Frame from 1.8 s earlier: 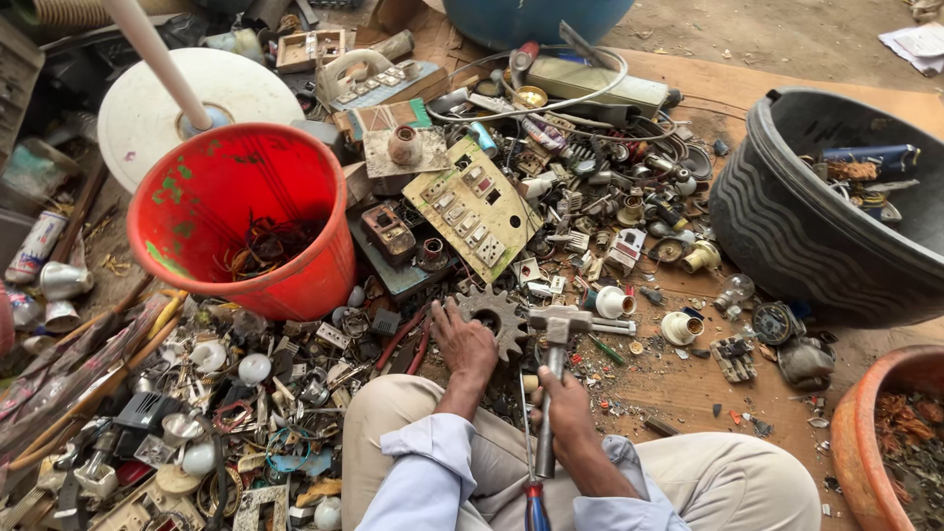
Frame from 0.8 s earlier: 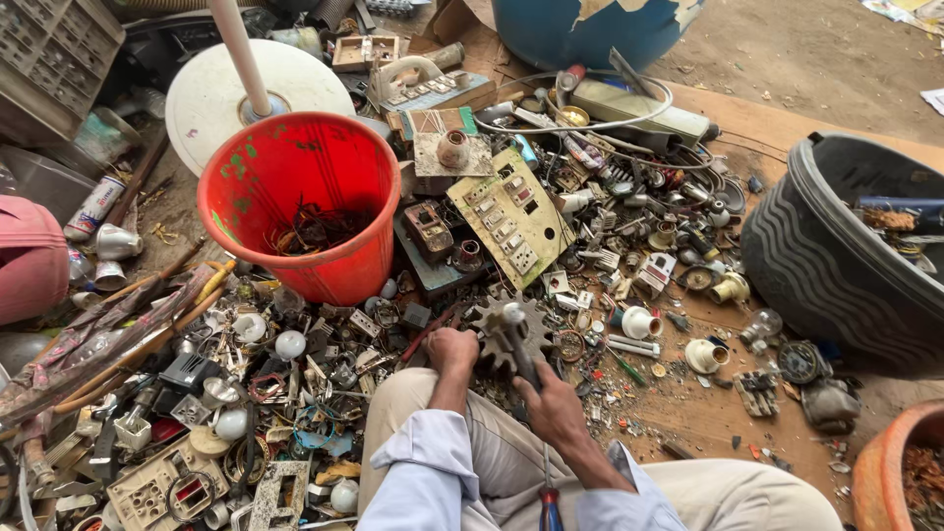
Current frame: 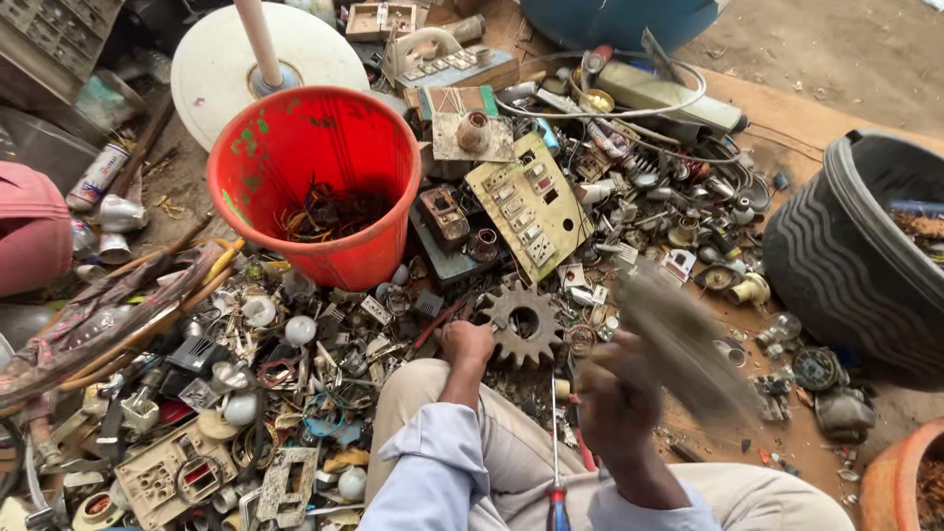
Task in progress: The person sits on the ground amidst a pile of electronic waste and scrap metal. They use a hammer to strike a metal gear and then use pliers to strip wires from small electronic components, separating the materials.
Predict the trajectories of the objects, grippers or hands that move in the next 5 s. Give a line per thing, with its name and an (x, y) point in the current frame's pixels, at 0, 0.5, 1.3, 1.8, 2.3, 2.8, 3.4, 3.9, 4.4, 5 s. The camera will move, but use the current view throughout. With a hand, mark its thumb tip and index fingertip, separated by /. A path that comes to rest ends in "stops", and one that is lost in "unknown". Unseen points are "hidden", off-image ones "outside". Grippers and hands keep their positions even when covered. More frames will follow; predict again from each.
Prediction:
steel hammer: (664, 361) (589, 317) (656, 380) (819, 386) (632, 291) (548, 380) (528, 398) stops
screwdriver with blue and red handle: (556, 497) (556, 497) (556, 497) (556, 497) (556, 497) (556, 497) (556, 497) (556, 497) (556, 497) (568, 482)
small metal electrical part: (497, 323) (495, 322) (493, 329) (494, 329) (493, 327) (492, 324) (554, 385) (491, 349) hidden hidden
left hand: (488, 325)/(460, 331) (482, 320)/(458, 325) (480, 331)/(454, 339) (481, 327)/(462, 338) (484, 329)/(465, 339) (499, 319)/(506, 321) (549, 382)/(550, 380) (482, 332)/(483, 326) (484, 320)/(468, 314) (491, 321)/(467, 317)
right hand: (591, 376)/(584, 375) (566, 354)/(566, 354) (559, 376)/(561, 357) (612, 378)/(614, 358) (586, 335)/(584, 342) (536, 410)/(546, 427) (568, 390)/(564, 380) (611, 359)/(606, 357) (561, 344)/(560, 342) (540, 389)/(533, 390)

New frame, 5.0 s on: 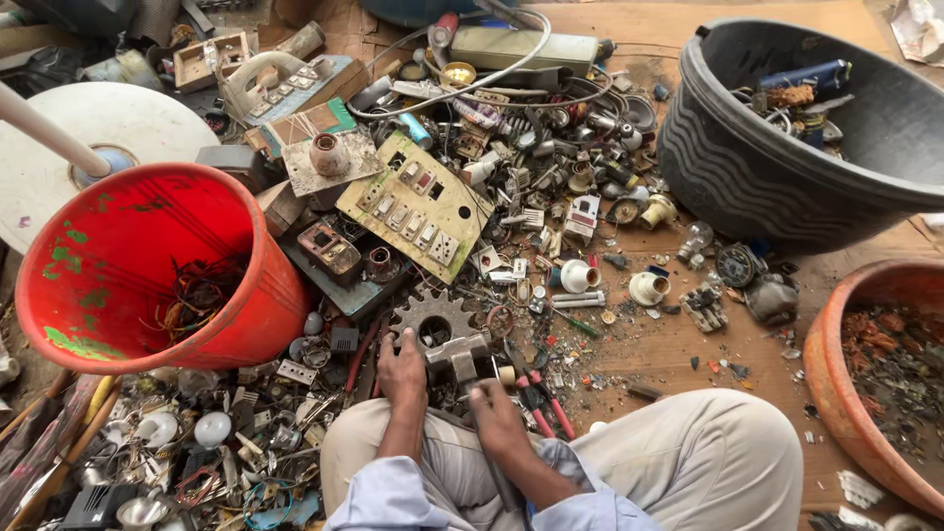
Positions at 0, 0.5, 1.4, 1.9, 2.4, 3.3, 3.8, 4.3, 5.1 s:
steel hammer: (472, 386) (562, 370) (537, 362) stops
metal gear: (434, 327) (508, 304) (517, 294) stops
screwdriver with blue and red handle: (534, 463) (537, 444) (542, 430) stops
small silver metal piece: hidden hidden hidden hidden hidden hidden hidden (533, 273) (534, 312)
left hand: (409, 330)/(388, 333) (494, 336)/(478, 323) (461, 332)/(455, 326) (461, 300)/(459, 296) (458, 291)/(458, 287) (463, 291)/(462, 289) (465, 290)/(465, 288) (487, 287)/(491, 281) (526, 307)/(535, 307)
right hand: (478, 381)/(474, 383) (546, 361)/(539, 365) (567, 294)/(564, 295) (575, 268)/(575, 270) (893, 319)/(907, 313) (529, 250)/(519, 251) (528, 235)/(528, 234) (535, 271)/(542, 284) (549, 308)/(545, 308)

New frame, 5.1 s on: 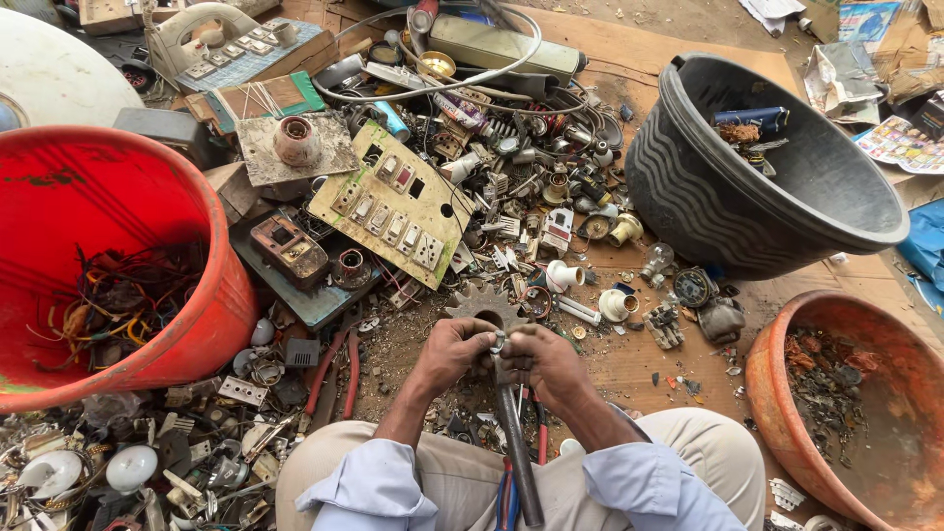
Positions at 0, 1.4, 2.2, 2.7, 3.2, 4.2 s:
left hand: (492, 336)/(500, 335) (440, 300)/(442, 297) (441, 304)/(442, 302) (439, 306)/(441, 305) (443, 307)/(444, 303) (436, 319)/(437, 320)
right hand: (516, 338)/(510, 338) (500, 349)/(488, 321) (572, 273)/(574, 279) (499, 288)/(489, 285) (510, 282)/(513, 283) (503, 365)/(501, 378)

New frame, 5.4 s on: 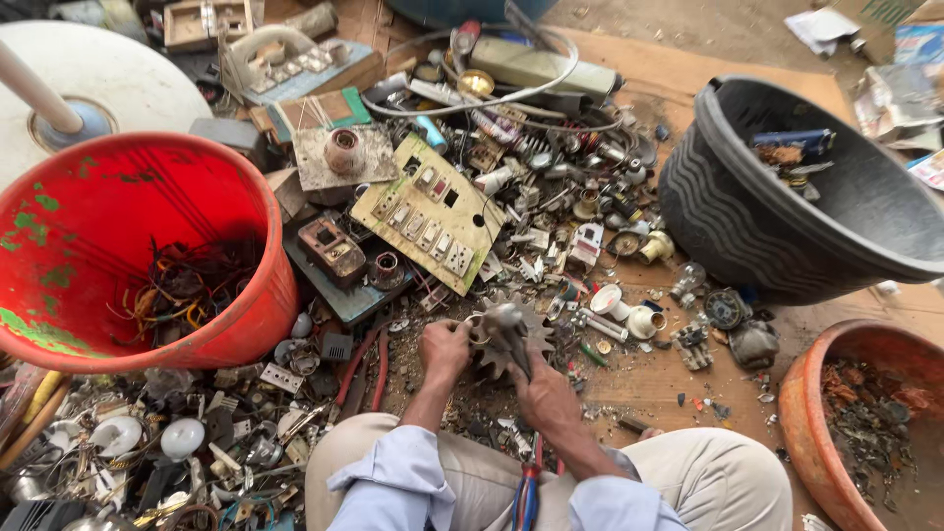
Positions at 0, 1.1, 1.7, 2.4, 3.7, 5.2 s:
steel hammer: (516, 345) (514, 358) (514, 354) (511, 356) (532, 357) (589, 356)
brass ring fitting: (476, 327) (481, 337) (480, 337) (485, 336) (482, 352) (487, 343)
left hand: (464, 327)/(464, 329) (470, 336)/(466, 328) (468, 333)/(467, 324) (472, 342)/(468, 340) (470, 336)/(461, 325) (476, 343)/(472, 338)
right hand: (520, 360)/(533, 338) (515, 379)/(528, 357) (518, 373)/(529, 348) (505, 384)/(519, 366) (525, 384)/(539, 353) (548, 382)/(561, 357)

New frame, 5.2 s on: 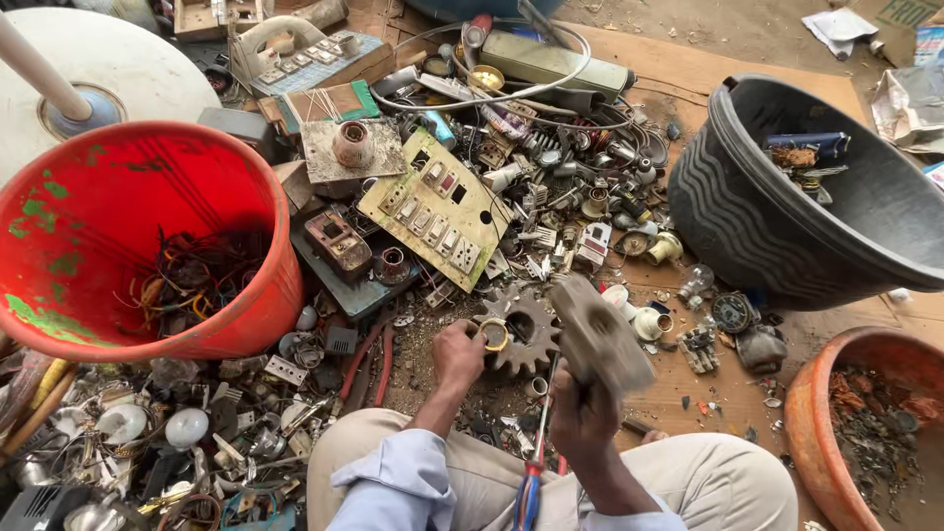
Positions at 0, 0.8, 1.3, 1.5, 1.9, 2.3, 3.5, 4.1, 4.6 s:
steel hammer: (594, 351) (523, 336) (549, 361) stops
brass ring fitting: (493, 335) (488, 347) (529, 391) (569, 406) outside outside hidden hidden hidden
small ceramic socket insert: hidden hidden hidden hidden hidden hidden (598, 251) (532, 364) (501, 356)
left hand: (481, 334)/(477, 329) (471, 335)/(468, 325) (487, 354)/(487, 345) (484, 368)/(487, 366) (453, 337)/(461, 339) (453, 344)/(454, 339) (475, 339)/(470, 342) (496, 353)/(505, 352) (477, 348)/(483, 343)
right hand: (553, 376)/(566, 351) (518, 363)/(530, 341) (526, 375)/(538, 348) (545, 367)/(538, 373) (719, 257)/(701, 262) (567, 306)/(574, 294) (608, 245)/(594, 240) (538, 370)/(542, 352) (537, 374)/(541, 346)

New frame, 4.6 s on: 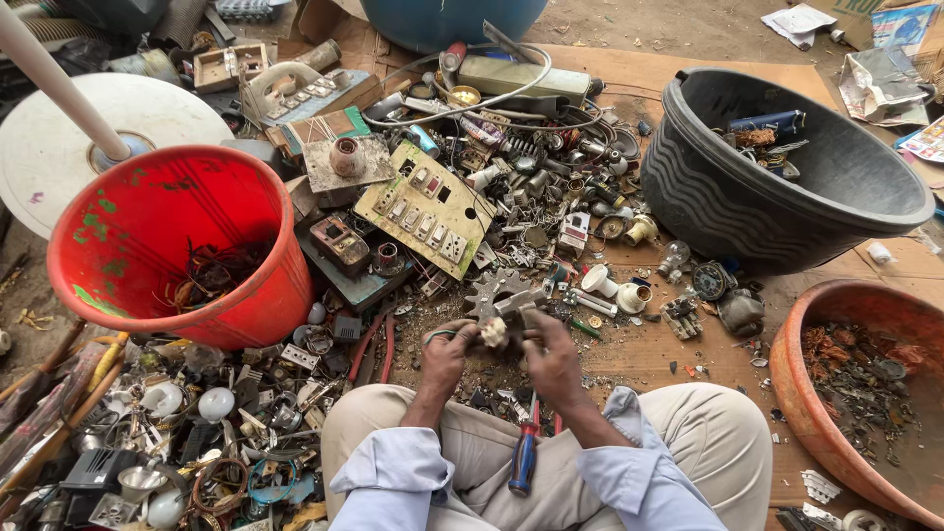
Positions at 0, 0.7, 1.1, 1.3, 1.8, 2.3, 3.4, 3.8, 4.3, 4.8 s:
steel hammer: (522, 317) (529, 335) (536, 311) (526, 314) (517, 330) (517, 326) (513, 325) (511, 312) stops
small ceramic socket insert: (494, 333) (478, 319) (477, 315) (484, 314) (480, 332) (484, 329) stops
right hand: (527, 342)/(528, 316) (518, 349)/(523, 353) (530, 343)/(532, 340) (521, 346)/(526, 340) (515, 361)/(528, 348) (521, 359)/(534, 339) (522, 357)/(537, 326) (521, 352)/(531, 316) (526, 338)/(538, 305) (523, 342)/(531, 308)

